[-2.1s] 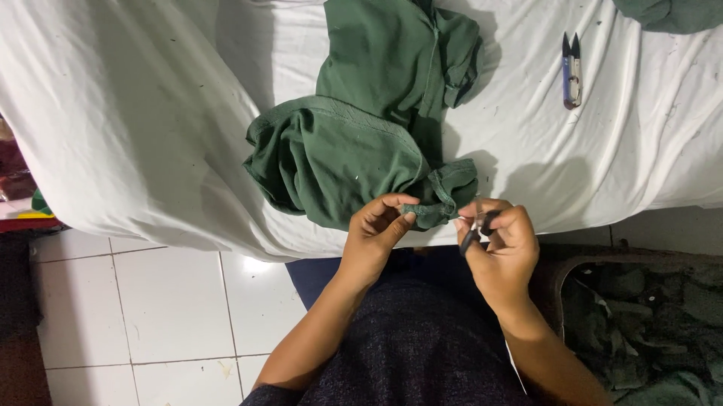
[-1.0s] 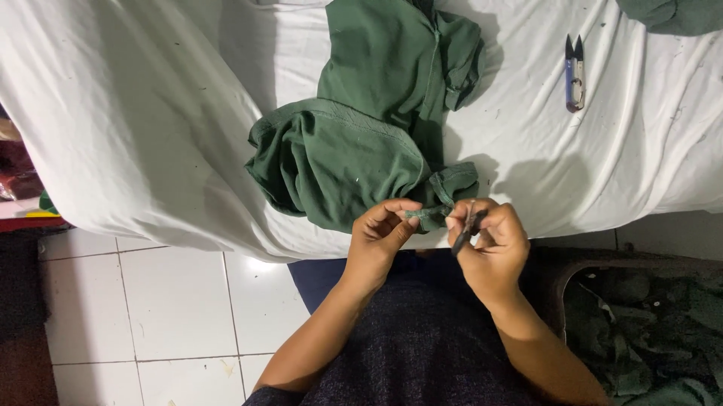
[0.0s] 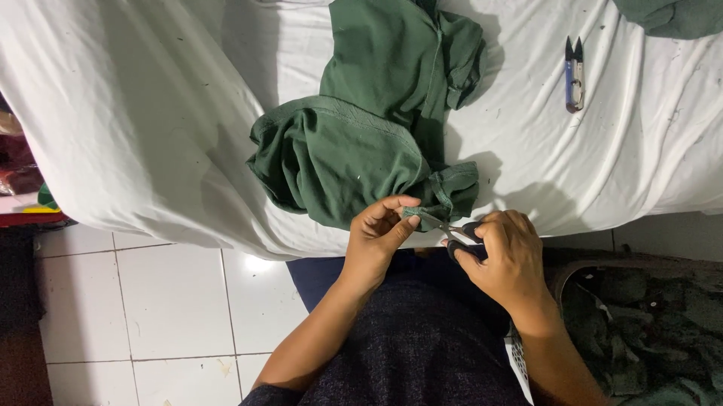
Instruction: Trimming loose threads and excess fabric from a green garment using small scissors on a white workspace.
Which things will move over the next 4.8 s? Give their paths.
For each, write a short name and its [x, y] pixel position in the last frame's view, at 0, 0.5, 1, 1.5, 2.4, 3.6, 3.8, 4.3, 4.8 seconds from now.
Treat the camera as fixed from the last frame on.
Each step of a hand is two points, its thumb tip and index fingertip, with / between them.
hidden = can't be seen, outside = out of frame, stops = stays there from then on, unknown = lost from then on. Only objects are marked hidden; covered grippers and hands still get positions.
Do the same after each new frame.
small black-handled scissors: [455, 233] [478, 219] [483, 199] [481, 196] [473, 229] [493, 214] [459, 195] [487, 202] [465, 218]
left hand: [417, 220]/[416, 203] [419, 219]/[415, 201] [416, 216]/[414, 212] [436, 222]/[436, 208] [434, 212]/[434, 196] [434, 214]/[432, 194] [437, 226]/[434, 203] [437, 228]/[432, 208] [430, 219]/[432, 212]
right hand: [454, 237]/[481, 237] [460, 226]/[493, 232] [457, 200]/[483, 210] [453, 200]/[479, 210] [477, 227]/[498, 234] [470, 217]/[504, 227] [446, 204]/[482, 209] [461, 210]/[486, 219] [438, 224]/[468, 237]

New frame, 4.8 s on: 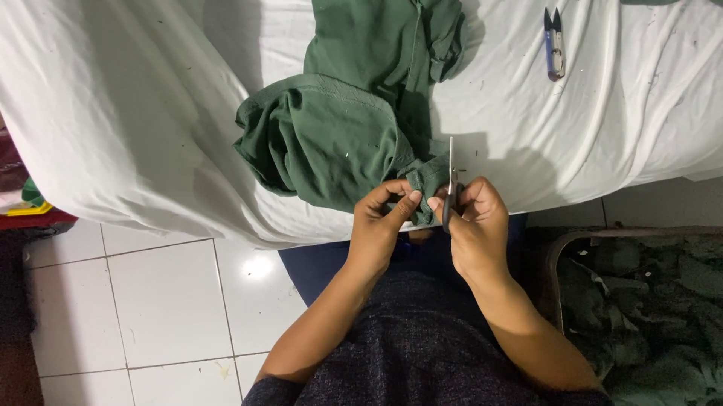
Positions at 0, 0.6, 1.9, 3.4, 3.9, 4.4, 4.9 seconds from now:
small black-handled scissors: [452, 188] [454, 198] [450, 233] [451, 239] [446, 234] [443, 233] [450, 229]
left hand: [417, 190]/[419, 184] [405, 192]/[412, 198] [402, 197]/[412, 199] [409, 203]/[420, 204] stops
right hand: [426, 196]/[455, 207] [430, 206]/[458, 215] [451, 245]/[475, 243] [452, 252]/[474, 247] [444, 248]/[467, 241] [441, 249]/[466, 242] [442, 247]/[470, 247]

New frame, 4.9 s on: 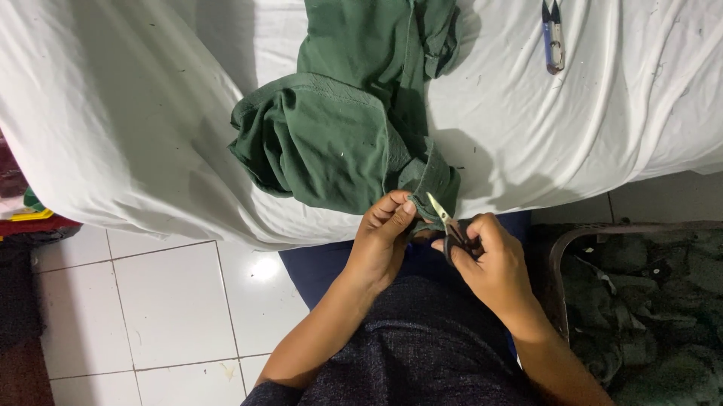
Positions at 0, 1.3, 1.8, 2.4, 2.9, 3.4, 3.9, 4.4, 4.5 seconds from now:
green garment: [355, 107] [356, 107] [358, 109] [356, 107] [359, 107] [361, 113] [364, 114] [367, 115] [360, 116]
small black-handled scissors: [450, 227] [458, 228] [465, 187] [448, 182] [490, 203] [537, 187] [535, 186] [543, 178] [541, 172]
left hand: [410, 200]/[419, 204] [419, 203]/[423, 198] [403, 210]/[406, 203] [396, 216]/[397, 210] [449, 227]/[459, 206] [417, 218]/[420, 209] [401, 170]/[402, 141] [415, 152]/[407, 155] [412, 208]/[402, 229]
right hand: [442, 245]/[471, 245] [448, 244]/[483, 239] [439, 196]/[474, 200] [429, 186]/[458, 197] [462, 196]/[488, 207] [503, 195]/[519, 194] [505, 192]/[518, 190] [512, 185]/[523, 187] [514, 179]/[524, 181]

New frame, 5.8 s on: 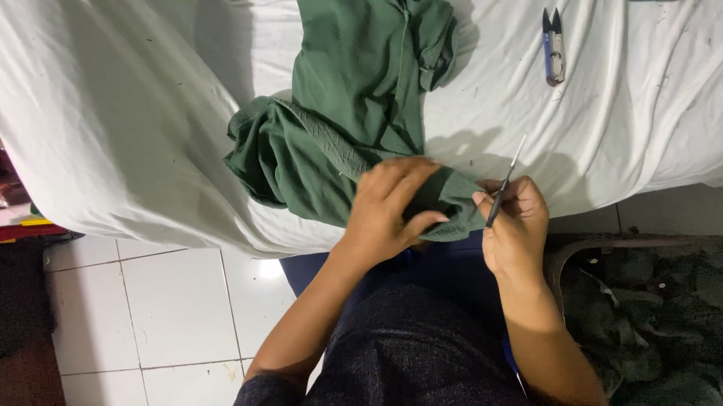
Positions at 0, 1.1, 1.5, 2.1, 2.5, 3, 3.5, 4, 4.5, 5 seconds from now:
green garment: [358, 126] [356, 117] [362, 124] [356, 102] [361, 118] stops
small black-handled scissors: [503, 188] [493, 191] [535, 98] [568, 149] [506, 207] [405, 193] [424, 209] [438, 199] [453, 209] [452, 214]
left hand: [449, 216]/[439, 161] [406, 171]/[401, 163] [312, 185]/[311, 152] [268, 168]/[268, 157] [303, 216]/[304, 208] [356, 209]/[364, 196] [353, 217]/[360, 208] [387, 204]/[392, 206] [387, 209]/[380, 211] [392, 215]/[382, 202]
right hand: [473, 192]/[495, 199] [495, 205]/[514, 194] [528, 113]/[552, 118] [559, 156]/[586, 148] [486, 195]/[515, 211] [411, 190]/[417, 198] [414, 209]/[436, 213] [425, 194]/[448, 203] [436, 222]/[465, 215] [463, 235]/[474, 206]

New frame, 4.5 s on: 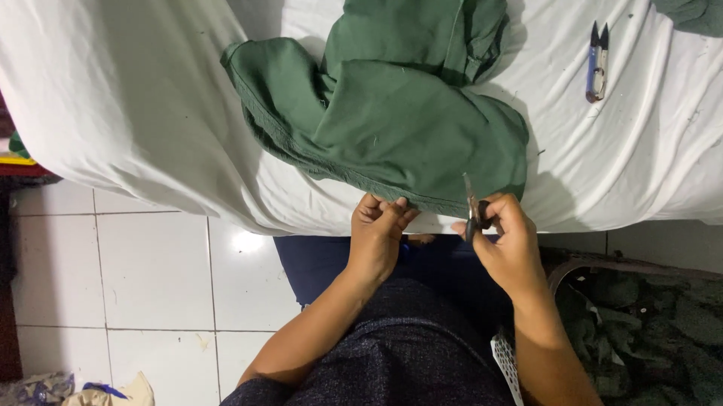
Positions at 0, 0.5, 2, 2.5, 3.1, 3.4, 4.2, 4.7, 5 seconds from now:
small black-handled scissors: [473, 211] [470, 216] [463, 214] [463, 218] [457, 217] [456, 213] stops
left hand: [405, 201]/[398, 202] [408, 208]/[399, 193] [411, 208]/[388, 213] [415, 214]/[403, 195] [417, 218]/[407, 198] [416, 216]/[405, 200] [409, 214]/[404, 198] stops
right hand: [454, 222]/[485, 219] [477, 238]/[496, 211] [474, 231]/[494, 213] [471, 237]/[485, 212] [461, 235]/[481, 213] [466, 228]/[482, 214] [460, 234]/[479, 211] [458, 229]/[477, 211] [454, 231]/[476, 213]

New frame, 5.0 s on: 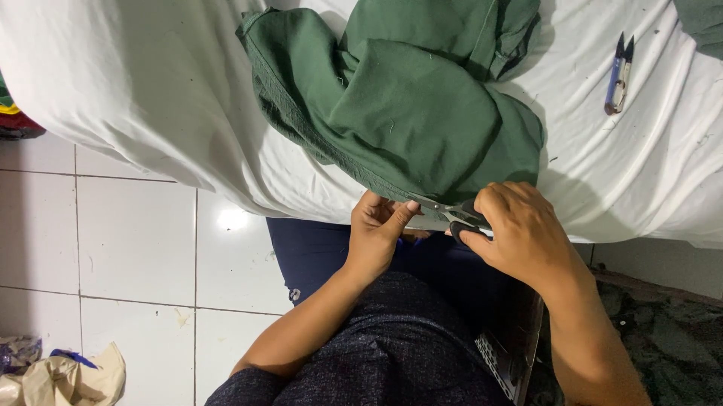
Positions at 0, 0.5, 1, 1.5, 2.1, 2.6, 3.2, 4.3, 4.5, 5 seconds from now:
small black-handled scissors: [458, 213] [458, 208] [451, 191] [480, 177] [475, 216] [517, 212] [477, 228] [470, 219] stops
left hand: [415, 208]/[413, 192] [416, 204]/[412, 192] [412, 207]/[406, 193] [409, 208]/[406, 189] [399, 203]/[401, 182] [418, 206]/[402, 173] [417, 201]/[399, 177] [425, 211]/[407, 185] stops
right hand: [458, 231]/[483, 215] [463, 223]/[485, 213] [434, 202]/[471, 202] [450, 186]/[485, 193] [447, 233]/[472, 230] [492, 224]/[513, 227] [484, 247]/[506, 226] [479, 236]/[504, 224] [480, 237]/[503, 224] [473, 237]/[495, 220]

